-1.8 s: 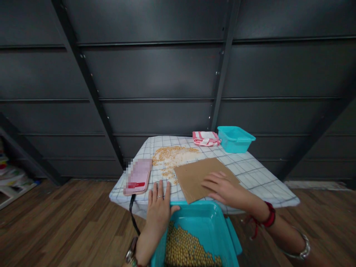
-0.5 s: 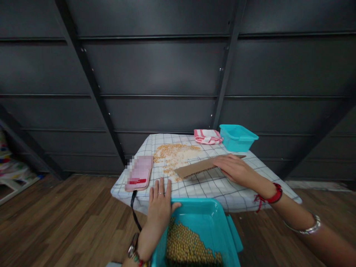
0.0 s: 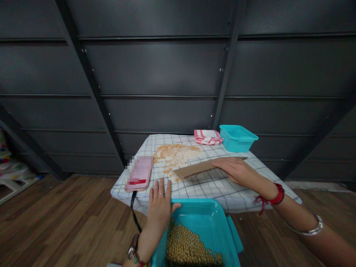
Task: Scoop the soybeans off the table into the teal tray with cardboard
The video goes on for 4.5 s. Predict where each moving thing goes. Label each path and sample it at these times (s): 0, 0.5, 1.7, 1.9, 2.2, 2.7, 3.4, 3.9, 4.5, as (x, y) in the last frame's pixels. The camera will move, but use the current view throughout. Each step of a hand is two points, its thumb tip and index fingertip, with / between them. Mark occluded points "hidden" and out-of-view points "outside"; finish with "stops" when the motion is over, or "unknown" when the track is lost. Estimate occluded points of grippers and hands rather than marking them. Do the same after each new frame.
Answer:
brown cardboard sheet: (207, 166) (210, 169) (220, 171) (219, 173) (221, 171) (221, 174) (223, 183) stops
right hand: (224, 167)/(210, 166) (230, 169)/(215, 169) (243, 173)/(228, 171) (244, 175)/(228, 174) (243, 173)/(228, 171) (247, 175)/(231, 175) (253, 183)/(236, 181) stops

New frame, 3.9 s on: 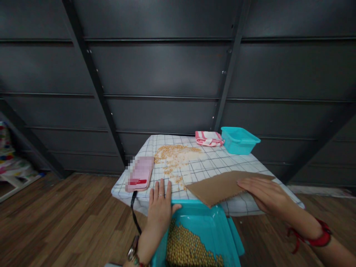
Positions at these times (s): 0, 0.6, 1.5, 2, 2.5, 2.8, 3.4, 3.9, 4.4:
brown cardboard sheet: (226, 186) (224, 186) (230, 191) (230, 190) (226, 193) (228, 180) (229, 188) (228, 190) (231, 195)
right hand: (256, 188)/(237, 184) (254, 188)/(236, 185) (261, 192)/(241, 188) (261, 192)/(240, 188) (257, 193)/(240, 192) (256, 181)/(240, 180) (258, 186)/(242, 185) (258, 190)/(240, 188) (264, 194)/(246, 193)

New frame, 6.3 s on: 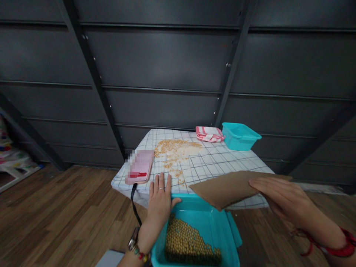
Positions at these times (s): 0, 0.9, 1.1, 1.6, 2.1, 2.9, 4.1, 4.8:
brown cardboard sheet: hidden (231, 188) (226, 183) (222, 174) (214, 170) (215, 178) (225, 184) (222, 184)

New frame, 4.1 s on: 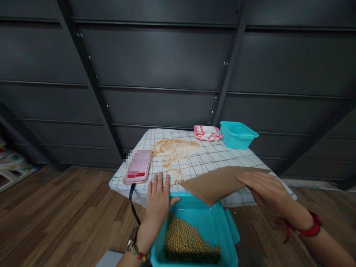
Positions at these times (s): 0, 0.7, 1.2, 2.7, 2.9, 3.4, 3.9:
brown cardboard sheet: (222, 182) (219, 182) (224, 186) (235, 187) (229, 178) (221, 166) (221, 183)
right hand: (251, 182)/(236, 180) (249, 182)/(233, 181) (256, 186)/(238, 185) (266, 189)/(246, 185) (258, 182)/(238, 179) (246, 167)/(231, 165) (251, 181)/(236, 181)

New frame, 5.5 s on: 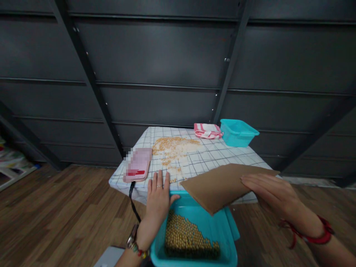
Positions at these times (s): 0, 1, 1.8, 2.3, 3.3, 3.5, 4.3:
brown cardboard sheet: hidden (223, 187) (223, 184) (224, 183) (226, 179) (225, 174) (229, 179)

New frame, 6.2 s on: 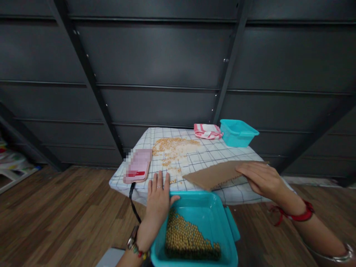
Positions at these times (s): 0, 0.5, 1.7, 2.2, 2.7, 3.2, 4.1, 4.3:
brown cardboard sheet: (222, 174) (222, 171) (226, 188) (219, 177) (217, 174) (208, 176) (213, 173) (213, 176)
right hand: (251, 172)/(236, 172) (251, 172)/(234, 172) (259, 180)/(243, 183) (248, 177)/(231, 176) (247, 175)/(229, 173) (235, 173)/(220, 174) (244, 173)/(228, 172) (244, 174)/(227, 174)

